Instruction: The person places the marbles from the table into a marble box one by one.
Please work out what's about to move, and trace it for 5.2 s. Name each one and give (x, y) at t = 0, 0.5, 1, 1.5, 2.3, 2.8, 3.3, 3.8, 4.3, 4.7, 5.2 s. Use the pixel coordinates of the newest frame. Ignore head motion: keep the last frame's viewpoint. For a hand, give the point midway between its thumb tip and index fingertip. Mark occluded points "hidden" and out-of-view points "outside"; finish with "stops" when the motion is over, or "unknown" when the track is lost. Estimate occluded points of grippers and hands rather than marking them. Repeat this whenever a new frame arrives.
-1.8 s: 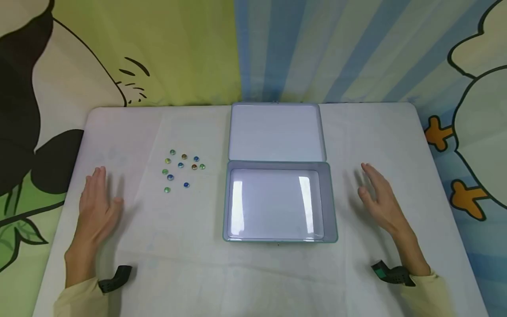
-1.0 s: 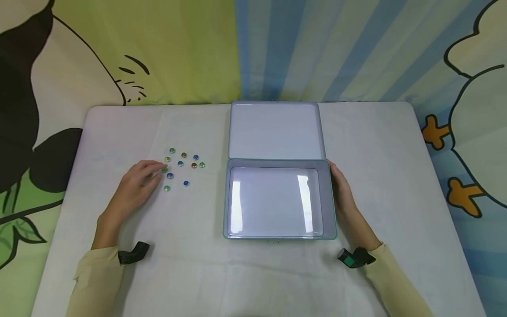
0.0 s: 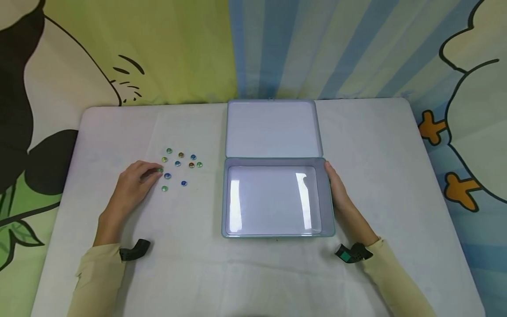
green glass marble: (160, 170) (178, 165) (237, 173) (300, 188) (312, 202) stops
dark blue glass marble: (167, 176) (167, 176) (167, 176) (167, 176) (167, 176) (167, 176) (167, 176) (167, 176) (167, 174) (166, 173) (182, 173)
left hand: (156, 172) (174, 170) (234, 178) (298, 192) (310, 206) (273, 182) (164, 188) (157, 182) (166, 176) (165, 175) (180, 178)

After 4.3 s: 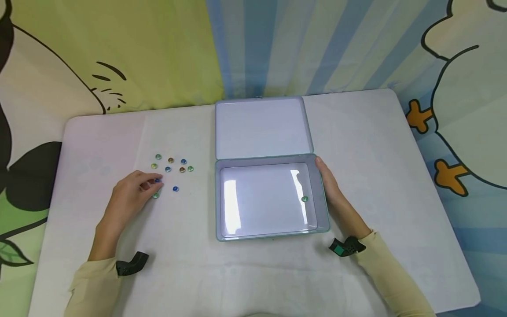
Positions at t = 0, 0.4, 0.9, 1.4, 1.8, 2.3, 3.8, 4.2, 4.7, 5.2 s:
dark blue glass marble: (158, 180) (157, 180) (172, 179) (207, 188) (231, 190) (278, 192) (306, 194) (306, 194) (301, 207) (301, 207)
left hand: (157, 183) (155, 182) (170, 184) (204, 193) (229, 197) (276, 199) (305, 199) (305, 198) (261, 171) (140, 169)

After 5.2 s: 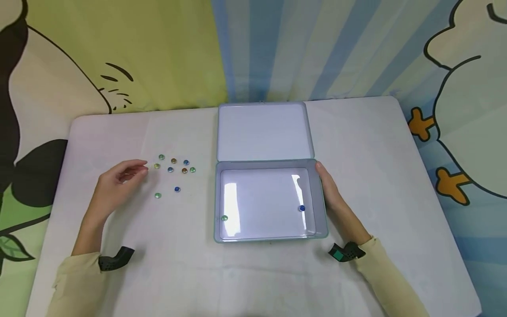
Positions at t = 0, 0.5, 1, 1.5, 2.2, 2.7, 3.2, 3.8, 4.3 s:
yellow-green glass marble: (157, 166) (157, 165) (155, 166) (177, 174) (201, 184) (205, 179) (227, 177) (275, 182) (294, 191)
left hand: (143, 169) (153, 167) (154, 167) (174, 178) (197, 190) (203, 186) (225, 182) (274, 187) (293, 198)

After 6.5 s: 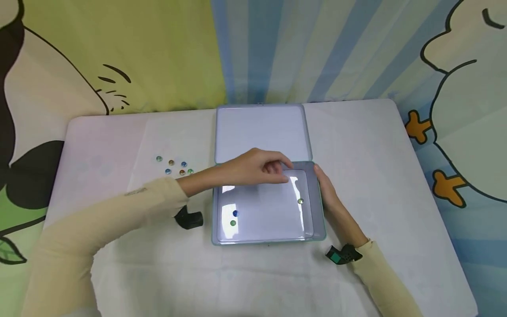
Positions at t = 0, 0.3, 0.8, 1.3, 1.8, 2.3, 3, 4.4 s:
teal glass marble: (159, 158) (159, 158) (159, 158) (159, 159) (158, 159) (170, 151) (247, 176) (303, 204)
left hand: (286, 177) (235, 170) (154, 150) (158, 160) (157, 160) (167, 154) (245, 182) (301, 210)

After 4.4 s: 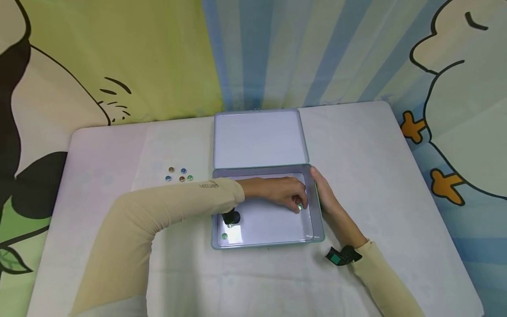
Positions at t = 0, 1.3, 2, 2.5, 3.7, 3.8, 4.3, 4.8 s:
teal glass marble: (300, 206) (228, 227) stops
light blue glass marble: (168, 178) (168, 178) (168, 177) (189, 175) (296, 189) (303, 193) (303, 196) (228, 239)
left hand: (300, 212) (147, 183) (166, 179) (187, 180) (298, 194) (302, 196) stops

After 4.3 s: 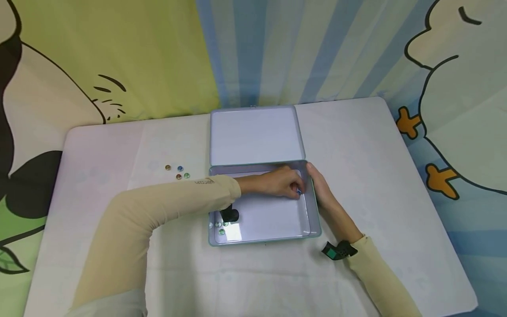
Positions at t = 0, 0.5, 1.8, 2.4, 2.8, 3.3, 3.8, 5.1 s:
light blue glass marble: (299, 191) (225, 237) stops
green glass marble: (152, 202) (152, 202) (152, 202) (153, 200) (160, 192) (207, 181) (273, 178) (299, 192)
left hand: (299, 196) (299, 194) (144, 201) (153, 203) (158, 195) (207, 186) (274, 184) (301, 198)

